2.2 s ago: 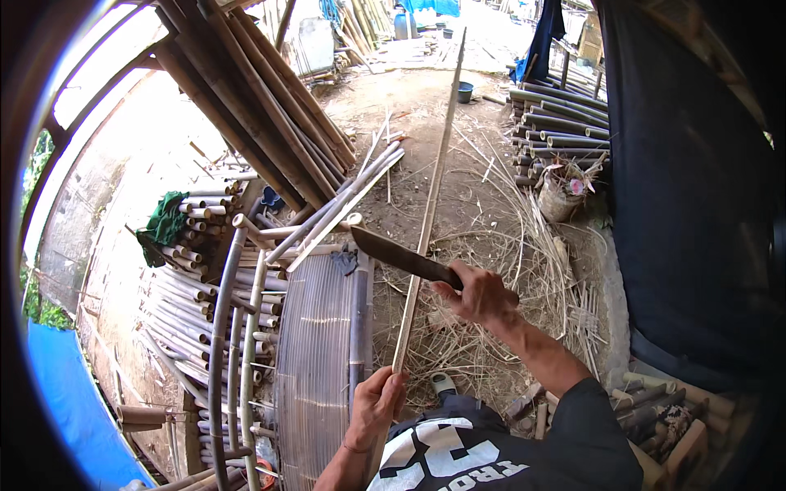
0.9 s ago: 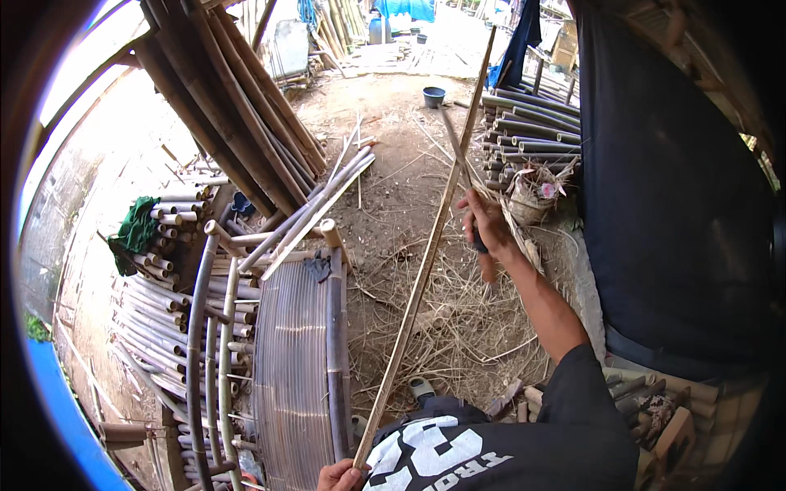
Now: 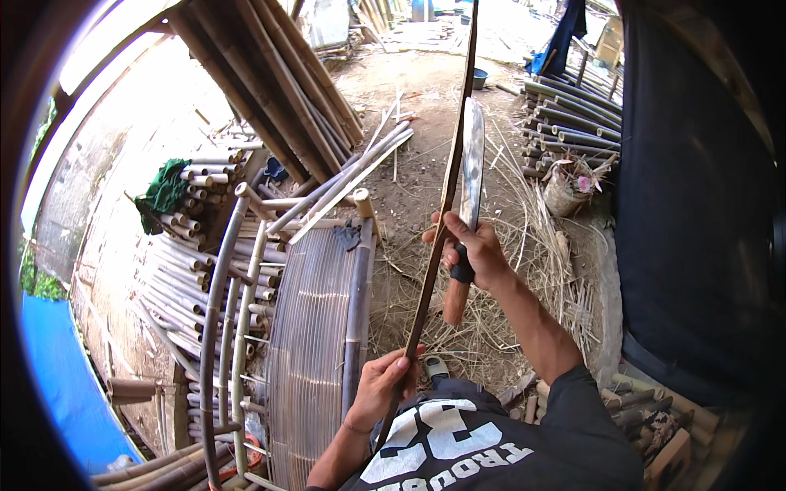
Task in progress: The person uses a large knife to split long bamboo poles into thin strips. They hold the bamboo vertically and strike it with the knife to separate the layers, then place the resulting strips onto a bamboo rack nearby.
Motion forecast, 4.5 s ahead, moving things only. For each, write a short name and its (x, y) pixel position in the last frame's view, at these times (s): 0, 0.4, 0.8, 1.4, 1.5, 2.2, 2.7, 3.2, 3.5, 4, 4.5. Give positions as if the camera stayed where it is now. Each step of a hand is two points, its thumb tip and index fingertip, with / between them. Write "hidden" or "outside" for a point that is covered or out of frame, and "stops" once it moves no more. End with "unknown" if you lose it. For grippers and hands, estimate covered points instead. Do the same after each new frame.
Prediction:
large knife with wooden handle: (468, 211) (446, 211) (399, 298) (402, 307) (414, 282) (444, 233) (488, 173) (484, 202) (458, 225) (432, 266) (441, 228)
long thin bamboo strip: (438, 243) (420, 250) (394, 267) (398, 264) (406, 265) (430, 252) (447, 260) (457, 251) (439, 259) (417, 254) (430, 261)
left hand: (404, 360)/(420, 348) (391, 371)/(413, 361) (388, 348)/(391, 333) (392, 368)/(392, 351) (395, 373)/(395, 355) (391, 402)/(395, 388) (395, 426)/(402, 414) (411, 443)/(422, 443) (434, 350)/(448, 342) (420, 310)/(417, 296) (423, 345)/(421, 327)
right hand: (448, 221)/(438, 224) (425, 229)/(427, 235) (410, 318)/(432, 300) (416, 315)/(438, 301) (424, 288)/(445, 285) (456, 246)/(470, 246) (488, 195)/(499, 203) (467, 210)/(467, 212) (447, 245)/(448, 251) (444, 284)/(464, 278) (457, 250)/(473, 247)

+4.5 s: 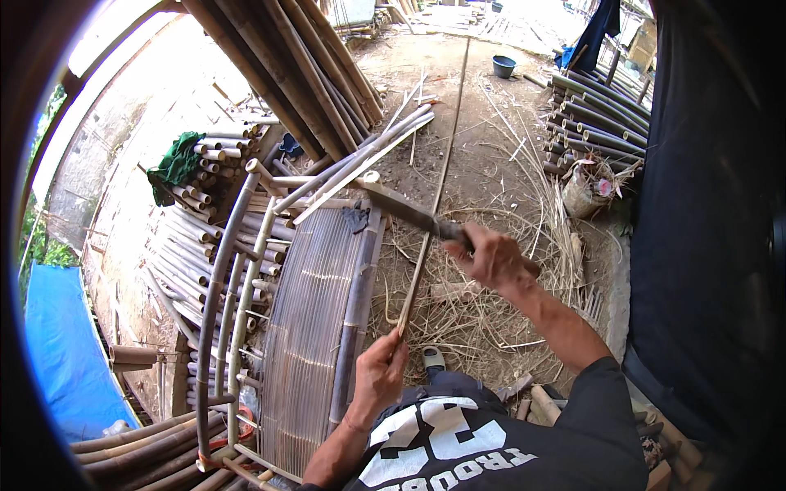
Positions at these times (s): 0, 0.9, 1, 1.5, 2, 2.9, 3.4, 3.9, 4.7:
large knife with wooden handle: (436, 227) (512, 167) (518, 152) (560, 116) (520, 149) (424, 254) (543, 138) (573, 120) (420, 272)
long thin bamboo strip: (421, 260) (469, 253) (473, 255) (480, 255) (433, 258) (420, 271) (472, 259) (490, 257) (425, 259)
left hand: (404, 348)/(404, 329) (363, 433)/(366, 423) (365, 436)/(368, 425) (358, 446)/(363, 441) (393, 362)/(403, 356) (409, 317)/(423, 308) (372, 425)/(388, 419) (354, 441)/(356, 456) (400, 297)/(419, 316)
right hand: (449, 253)/(469, 249) (519, 194)/(529, 193) (526, 179)/(536, 186) (569, 130)/(583, 141) (532, 177)/(539, 190) (441, 264)/(459, 258) (549, 163)/(551, 177) (582, 138)/(584, 148) (431, 293)/(454, 274)

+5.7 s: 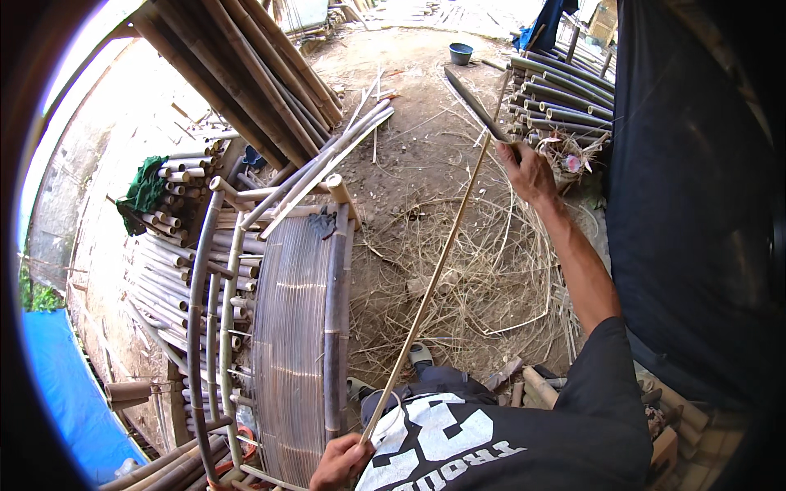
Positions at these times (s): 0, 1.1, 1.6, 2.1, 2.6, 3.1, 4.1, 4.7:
large knife with wooden handle: (491, 126) (421, 305) (428, 305) (390, 277) (425, 217) (455, 189) (414, 193) (412, 200)
long thin bamboo strip: (437, 273) (342, 293) (332, 297) (385, 303) (391, 299) (397, 292) (376, 288) (389, 326)
left hand: (354, 438)/(370, 450) (290, 306)/(342, 293) (283, 314)/(337, 296) (380, 330)/(385, 307) (396, 393)/(377, 351) (360, 439)/(366, 424) (383, 299)/(397, 289) (389, 355)/(392, 343)
right hand: (498, 149)/(507, 163) (425, 320)/(444, 295) (435, 320)/(456, 297) (400, 293)/(423, 276) (424, 248)/(447, 243) (464, 197)/(483, 196) (410, 228)/(423, 232) (423, 217)/(442, 213)

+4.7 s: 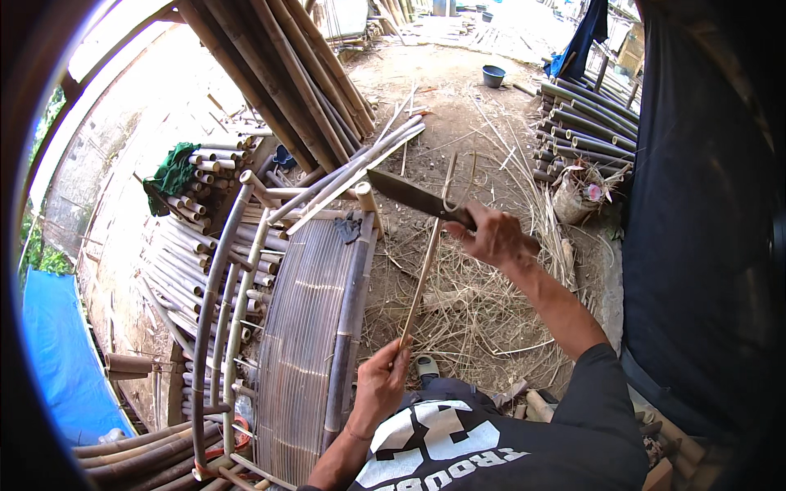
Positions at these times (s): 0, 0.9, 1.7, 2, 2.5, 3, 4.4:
large knife with wooden handle: (442, 210) (429, 234) (361, 219) (289, 248) (257, 291) (314, 202) (325, 282)
long thin bamboo strip: (409, 325) (408, 326) (325, 322) (285, 318) (268, 314) (306, 274) (234, 349)
left hand: (406, 353)/(409, 342) (402, 349)/(414, 336) (316, 344)/(332, 343) (280, 339)/(293, 329) (265, 330)/(278, 321) (304, 294)/(312, 285) (230, 382)/(237, 393)
right hand: (451, 225)/(468, 225) (434, 262)/(454, 254) (369, 237)/(393, 239) (293, 280)/(324, 271) (268, 285)/(300, 275) (324, 209)/(347, 211) (318, 274)/(332, 276)

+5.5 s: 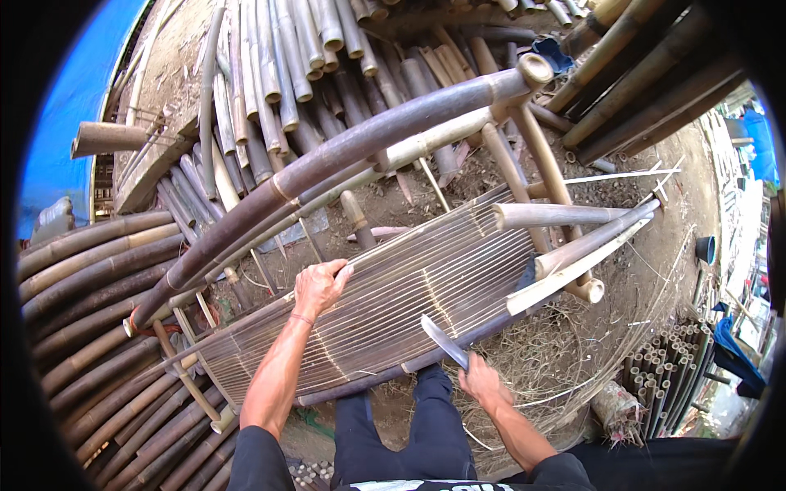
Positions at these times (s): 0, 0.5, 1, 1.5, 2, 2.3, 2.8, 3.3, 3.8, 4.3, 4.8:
large knife with wooden handle: (457, 354) (419, 308) (419, 308) (419, 308) (419, 308) (419, 308) (419, 308) (419, 308) (419, 308) (419, 308) (432, 305)
long thin bamboo strip: (332, 273) (363, 256) (365, 273) (329, 280) (308, 277) (306, 281) (309, 277) (317, 273) (335, 269) (367, 255) (367, 255)
left hand: (353, 268)/(348, 265) (357, 252)/(354, 246) (375, 258)/(365, 246) (262, 305)/(243, 305) (202, 334)/(215, 328) (190, 348)/(195, 339) (202, 326)/(203, 337) (221, 320)/(212, 322) (239, 322)/(225, 317) (298, 302)/(284, 283) (331, 303)/(314, 275)
right hand: (461, 371)/(472, 357) (448, 266)/(456, 247) (500, 287)/(505, 280) (329, 290)/(324, 273) (308, 287)/(311, 279) (303, 289)/(320, 283) (305, 286)/(317, 282) (308, 289)/(321, 283) (313, 293)/(314, 274) (335, 303)/(325, 281) (459, 319)/(459, 306)

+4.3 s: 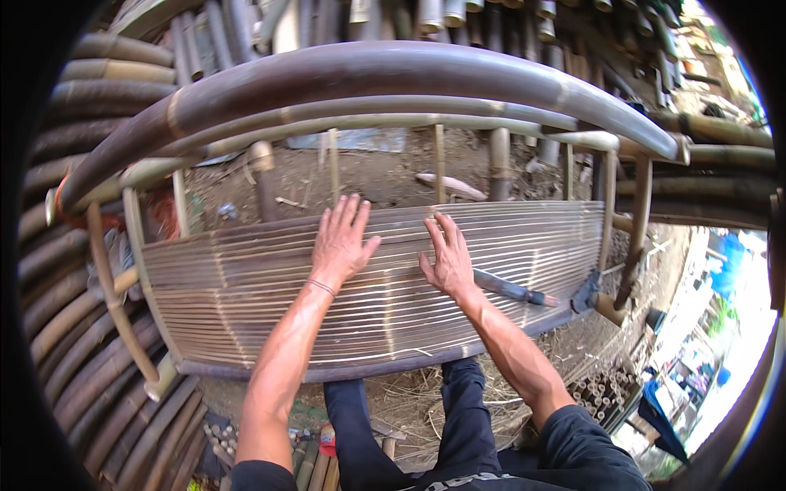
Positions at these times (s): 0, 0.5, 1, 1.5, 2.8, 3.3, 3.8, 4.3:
large knife with wooden handle: (504, 288) (497, 287) (506, 395) (470, 430) (476, 446) (487, 479) outside outside
wide split bamboo slat: (637, 295) (637, 295) (637, 295) (646, 306) outside outside outside outside
left hand: (375, 237)/(358, 201) (420, 252)/(411, 207) (487, 248)/(483, 201) (623, 312)/(624, 299) unknown
right hand: (430, 256)/(436, 221) (525, 310)/(529, 297) (509, 419)/(517, 413) (474, 445)/(472, 446) (463, 467)/(466, 462) outside outside outside

